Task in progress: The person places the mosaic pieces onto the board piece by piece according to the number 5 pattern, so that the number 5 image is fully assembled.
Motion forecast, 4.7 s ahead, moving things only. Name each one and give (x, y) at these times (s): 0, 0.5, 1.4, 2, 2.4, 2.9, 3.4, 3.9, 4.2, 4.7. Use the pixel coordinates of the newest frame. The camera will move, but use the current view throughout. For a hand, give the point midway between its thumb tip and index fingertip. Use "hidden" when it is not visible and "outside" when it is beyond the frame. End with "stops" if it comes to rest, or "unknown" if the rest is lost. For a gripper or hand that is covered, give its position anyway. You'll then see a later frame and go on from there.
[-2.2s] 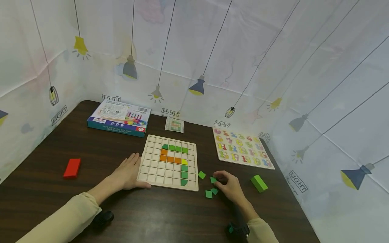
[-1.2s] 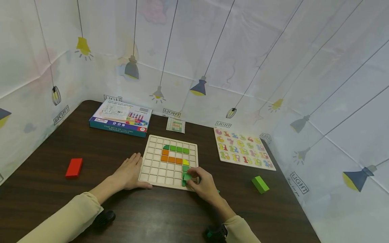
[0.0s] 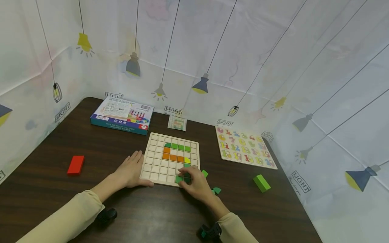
dark green square tile: (213, 192) (213, 192) (213, 192) (211, 193) (210, 191) (204, 183) (191, 179) (179, 176) (174, 177) (171, 178)
right hand: (186, 174) (197, 169) (221, 176) (218, 186) (217, 186) (211, 179) (198, 175) (187, 173) (182, 173) (178, 174)

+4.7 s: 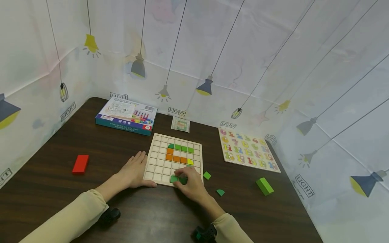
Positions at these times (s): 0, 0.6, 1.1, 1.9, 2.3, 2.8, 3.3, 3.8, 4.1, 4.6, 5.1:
dark green quarter-circle tile: (221, 192) (221, 192) (221, 192) (222, 191) (220, 191) (220, 190) (220, 190) (218, 188) (216, 186) (195, 178) (177, 177)
right hand: (181, 176) (184, 174) (202, 175) (222, 185) (224, 187) (222, 186) (225, 185) (224, 183) (222, 181) (202, 174) (185, 171)

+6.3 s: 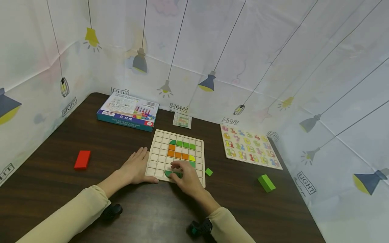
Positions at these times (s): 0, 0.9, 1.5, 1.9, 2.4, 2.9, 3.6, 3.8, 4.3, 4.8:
light green square tile: (209, 172) (209, 172) (208, 172) (209, 171) (209, 171) (202, 167) (177, 165) (174, 165) (170, 165) (168, 166)
right hand: (178, 167) (213, 163) (219, 166) (216, 168) (217, 168) (210, 163) (186, 162) (182, 161) (178, 161) (177, 161)

